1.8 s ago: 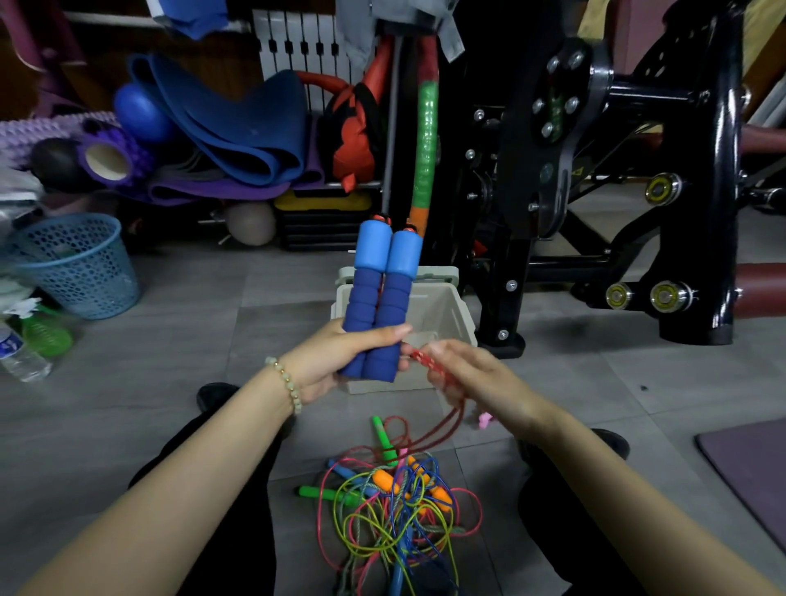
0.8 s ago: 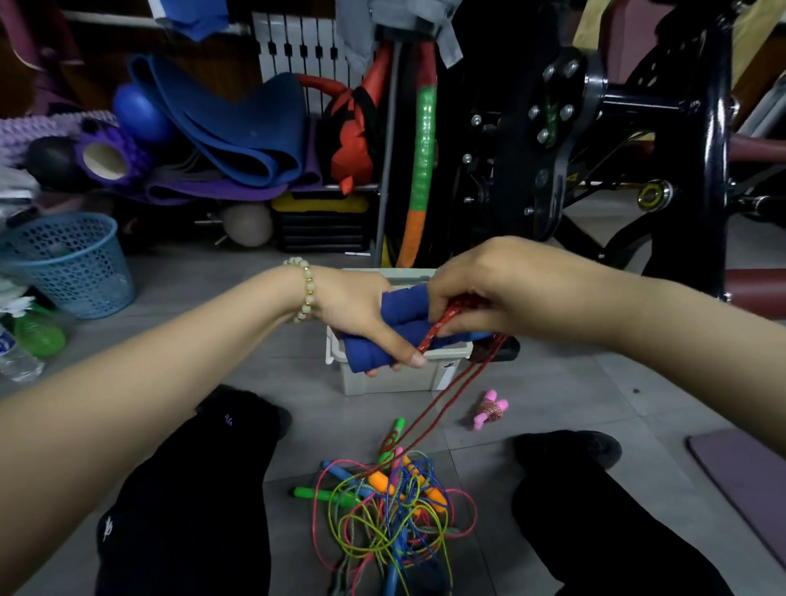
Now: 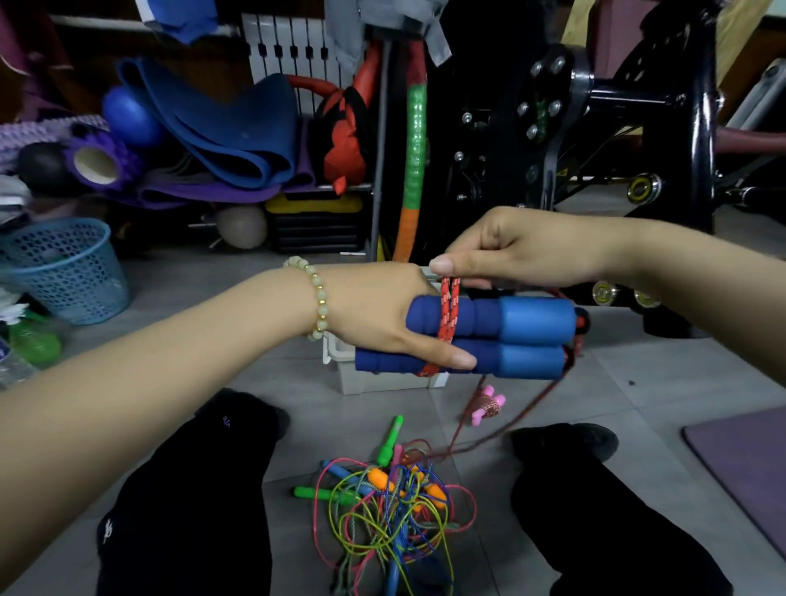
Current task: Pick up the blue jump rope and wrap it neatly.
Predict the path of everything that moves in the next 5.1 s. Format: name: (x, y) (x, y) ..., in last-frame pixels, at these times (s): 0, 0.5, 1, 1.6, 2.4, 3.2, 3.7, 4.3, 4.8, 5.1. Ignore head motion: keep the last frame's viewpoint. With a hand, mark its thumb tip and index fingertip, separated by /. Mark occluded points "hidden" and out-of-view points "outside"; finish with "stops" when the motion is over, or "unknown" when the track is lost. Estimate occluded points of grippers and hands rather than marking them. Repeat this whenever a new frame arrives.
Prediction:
blue-handled jump rope with red cord: (467, 335) (416, 331) (446, 339) (405, 333) (429, 352) (429, 355) (406, 325) (398, 311) (403, 318) (417, 327)
left hand: (479, 359)/(441, 350) (426, 338)/(378, 337) (453, 346)/(401, 350) (406, 323)/(386, 356) (431, 347)/(409, 375) (432, 375)/(391, 356) (411, 333)/(378, 343) (404, 314)/(394, 335) (417, 311)/(411, 310) (436, 358)/(424, 336)
right hand: (429, 262)/(481, 289) (439, 277)/(460, 306) (418, 265)/(413, 287) (447, 319)/(424, 287) (475, 259)/(459, 271) (408, 337)/(404, 329) (426, 305)/(437, 254) (389, 346)/(383, 354) (409, 315)/(419, 347) (423, 312)/(435, 346)

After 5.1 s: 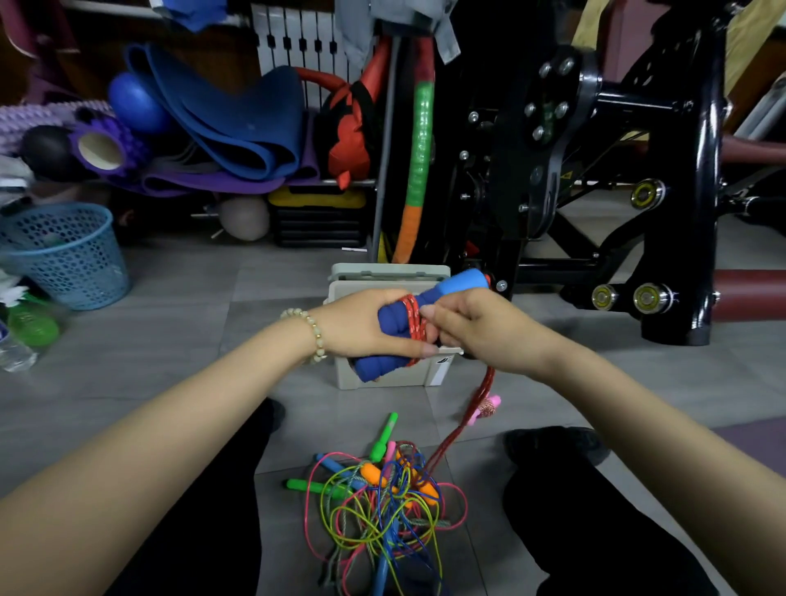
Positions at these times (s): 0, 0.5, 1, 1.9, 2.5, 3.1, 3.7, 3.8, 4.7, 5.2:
blue-handled jump rope with red cord: (415, 322) (419, 350) (438, 342) (423, 338) (409, 309) (388, 326) (406, 359) (409, 359) (409, 359) (407, 341)
left hand: (433, 353)/(422, 331) (424, 376)/(419, 351) (446, 359)/(421, 311) (423, 306)/(413, 329) (397, 282)/(410, 284) (391, 292)/(385, 305) (431, 376)/(409, 340) (432, 380)/(415, 340) (416, 333)/(413, 338) (409, 311)/(415, 287)
right hand: (422, 307)/(432, 341) (427, 350)/(434, 337) (429, 303)/(458, 329) (459, 261)/(419, 302) (441, 318)/(402, 316) (397, 346)/(405, 353) (416, 349)/(417, 344) (421, 357)/(421, 347) (431, 315)/(411, 312) (455, 329)/(411, 317)

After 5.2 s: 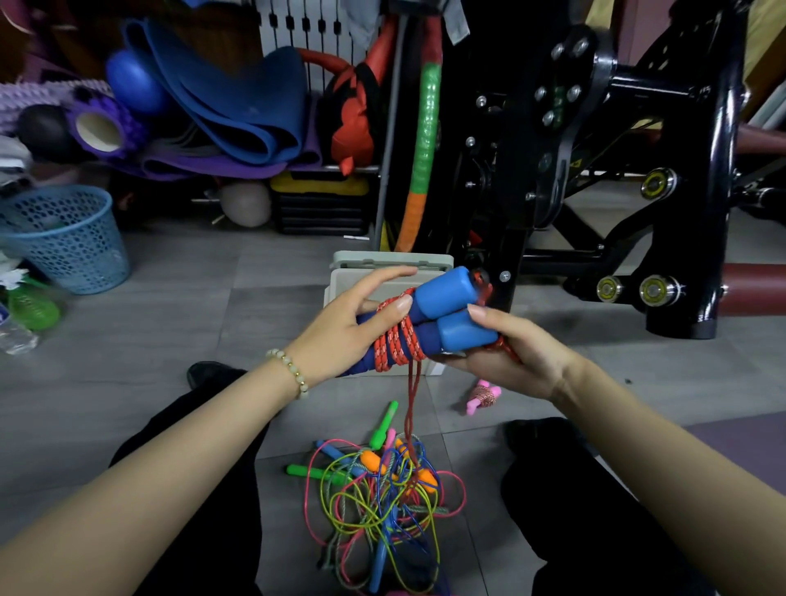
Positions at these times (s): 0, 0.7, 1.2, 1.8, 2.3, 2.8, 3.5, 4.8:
blue-handled jump rope with red cord: (411, 328) (414, 331) (395, 311) (393, 357) (394, 360) (407, 365) (397, 353) (405, 358)
left hand: (414, 298)/(420, 274) (416, 310)/(423, 286) (406, 294)/(404, 280) (407, 335)/(406, 328) (419, 364)/(398, 340) (430, 369)/(423, 336) (406, 333)/(392, 326) (428, 375)/(399, 330)
right hand: (462, 316)/(415, 305) (437, 304)/(431, 309) (435, 300)/(412, 312) (408, 330)/(432, 336) (409, 350)/(405, 337) (413, 331)/(451, 335) (428, 332)/(399, 315) (411, 316)/(416, 345)

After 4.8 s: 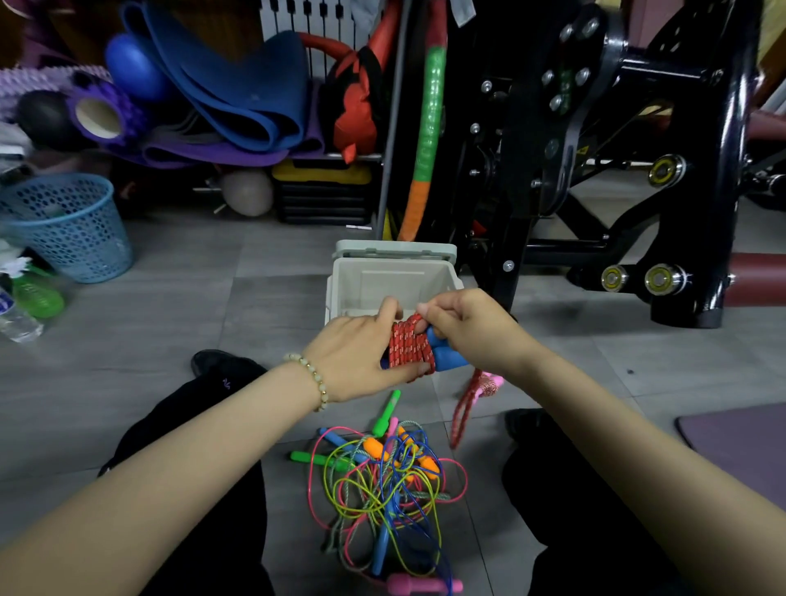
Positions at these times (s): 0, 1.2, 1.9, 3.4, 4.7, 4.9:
blue-handled jump rope with red cord: (409, 344) (418, 376) (405, 335) (387, 313) (397, 326) (399, 316)
left hand: (432, 361)/(403, 317) (430, 363)/(420, 349) (398, 318)/(410, 301) (392, 294)/(366, 312) (432, 334)/(407, 304) (404, 305)/(405, 292)
right hand: (416, 302)/(421, 331) (417, 329)/(420, 316) (473, 324)/(414, 315) (405, 328)/(408, 355) (423, 310)/(427, 311) (424, 309)/(427, 307)

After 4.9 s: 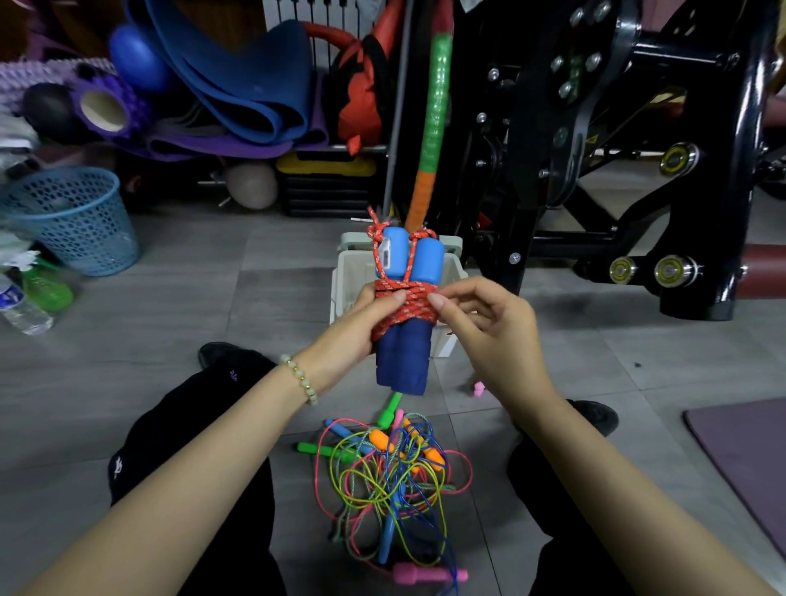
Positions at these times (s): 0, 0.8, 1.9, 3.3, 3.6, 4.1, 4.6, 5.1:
blue-handled jump rope with red cord: (405, 307) (393, 334) (397, 355) (399, 314) (407, 303) (401, 296) (402, 296) (410, 287)
left hand: (411, 296)/(411, 284) (402, 311)/(395, 267) (410, 342)/(407, 344) (409, 306)/(419, 300) (417, 292)/(418, 284) (416, 287)/(407, 273) (428, 274)/(418, 281) (425, 261)/(417, 265)
right hand: (431, 300)/(433, 297) (407, 348)/(416, 346) (415, 346)/(409, 347) (424, 312)/(416, 319) (430, 298)/(438, 290) (421, 298)/(424, 298) (425, 291)/(428, 305) (451, 266)/(449, 275)

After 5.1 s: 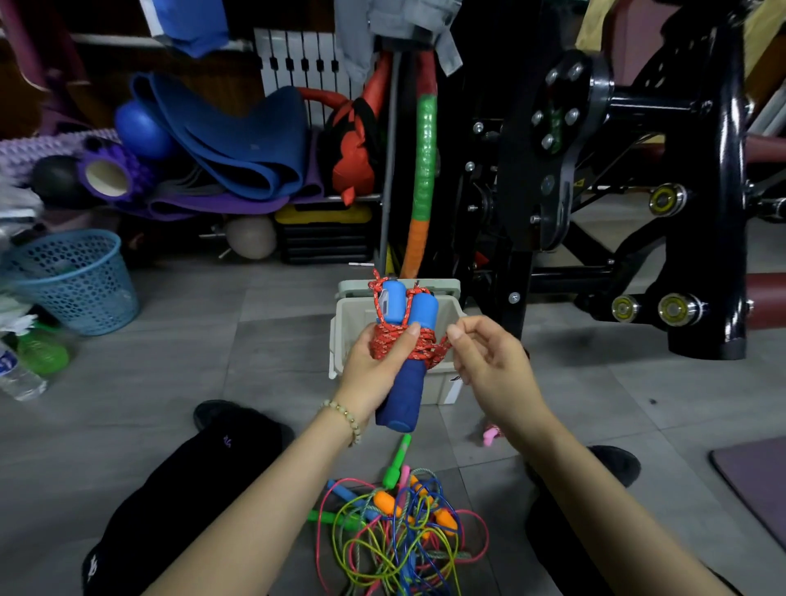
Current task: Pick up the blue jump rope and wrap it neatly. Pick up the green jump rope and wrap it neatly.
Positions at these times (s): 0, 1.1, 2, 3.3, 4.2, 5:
blue-handled jump rope with red cord: (405, 350) (508, 387) (508, 440) (523, 437) stops
green-handled jump rope: (397, 461) (397, 461) (396, 462) (453, 373) (373, 320) (411, 380)
left hand: (420, 323)/(412, 324) (489, 367)/(486, 376) (425, 438)/(408, 422) (461, 352)/(434, 388) (435, 291)/(438, 301) (448, 382)/(444, 383)
right hand: (446, 328)/(445, 338) (510, 386)/(504, 387) (503, 430)/(519, 436) (465, 361)/(472, 402) (469, 228)/(442, 265) (464, 253)/(452, 265)

